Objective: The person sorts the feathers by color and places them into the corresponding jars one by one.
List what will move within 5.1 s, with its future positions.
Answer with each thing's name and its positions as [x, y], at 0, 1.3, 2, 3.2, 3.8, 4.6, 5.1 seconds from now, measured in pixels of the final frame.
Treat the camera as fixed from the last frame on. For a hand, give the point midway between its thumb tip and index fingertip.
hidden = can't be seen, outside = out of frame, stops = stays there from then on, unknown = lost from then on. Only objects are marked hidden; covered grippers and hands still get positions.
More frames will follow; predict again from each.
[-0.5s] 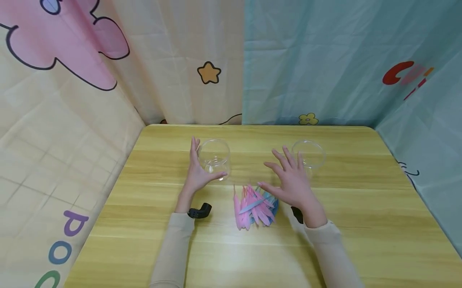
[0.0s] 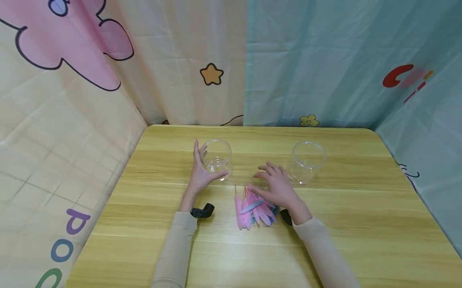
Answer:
pink feather: hidden [251, 200] [250, 197] [232, 152] [221, 151] [219, 163] [219, 163]
right hand: [250, 185] [250, 191] [252, 187] [234, 136] [222, 138] [244, 161] [248, 184]

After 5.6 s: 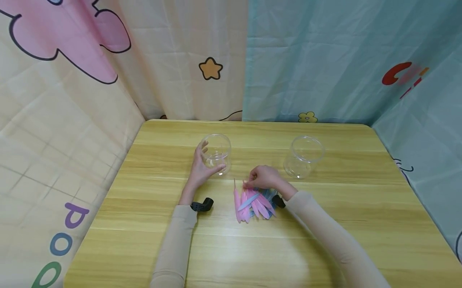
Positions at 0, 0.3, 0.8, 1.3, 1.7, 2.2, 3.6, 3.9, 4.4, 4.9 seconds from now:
pink feather: [264, 202] [265, 202] [266, 203] [267, 204] [265, 202] [255, 192] [222, 138] [218, 158] stops
light blue feather: [248, 202] [248, 202] [248, 202] [250, 199] [251, 192] hidden [251, 200] stops
right hand: [247, 186] [247, 187] [248, 188] [248, 190] [250, 186] [246, 174] [231, 122] [228, 133] [241, 148] [254, 185]

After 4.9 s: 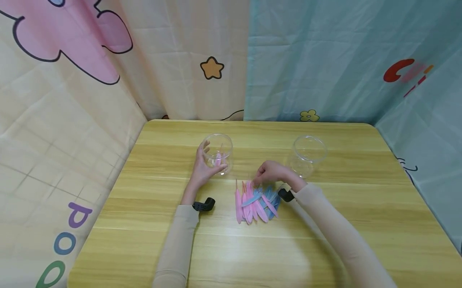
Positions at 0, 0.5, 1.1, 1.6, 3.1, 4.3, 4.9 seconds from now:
pink feather: [269, 205] [270, 205] [270, 202] [264, 191] [227, 142] [221, 158] [221, 158]
light blue feather: [252, 199] [252, 199] [252, 197] [250, 185] hidden hidden hidden
right hand: [256, 184] [257, 191] [257, 188] [256, 176] [238, 126] [249, 178] [249, 180]

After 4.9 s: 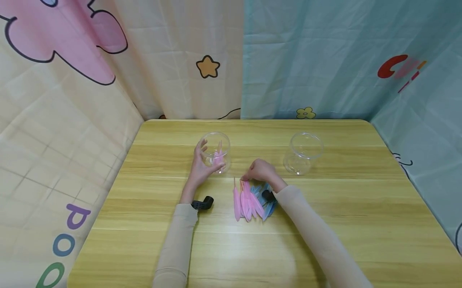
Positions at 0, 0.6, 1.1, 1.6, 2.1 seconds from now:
pink feather: [247, 191] [246, 190] [240, 170] [223, 143] [216, 156]
right hand: [247, 179] [246, 179] [242, 158] [229, 133] [231, 148]

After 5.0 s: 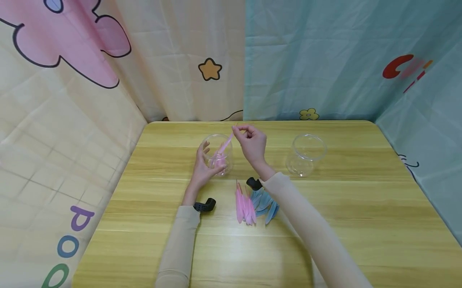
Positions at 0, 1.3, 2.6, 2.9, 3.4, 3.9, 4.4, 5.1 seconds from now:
pink feather: [225, 145] [221, 158] hidden hidden hidden hidden hidden hidden
pink feather: [252, 210] [251, 209] [250, 207] [246, 194] [247, 178] [232, 143] [223, 151] [222, 157]
right hand: [233, 129] [245, 194] [242, 188] [243, 177] [247, 163] [240, 130] [225, 137] [250, 175]

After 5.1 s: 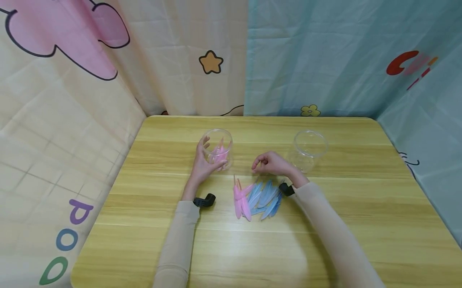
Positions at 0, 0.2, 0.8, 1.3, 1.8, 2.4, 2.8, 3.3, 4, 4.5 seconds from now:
pink feather: [245, 192] [245, 192] [246, 191] [246, 189] [236, 162] [224, 142] [222, 152] hidden hidden hidden
right hand: [251, 172] [256, 178] [257, 183] [258, 182] [254, 159] [238, 142] [237, 146] [241, 175] [245, 181] [249, 185]

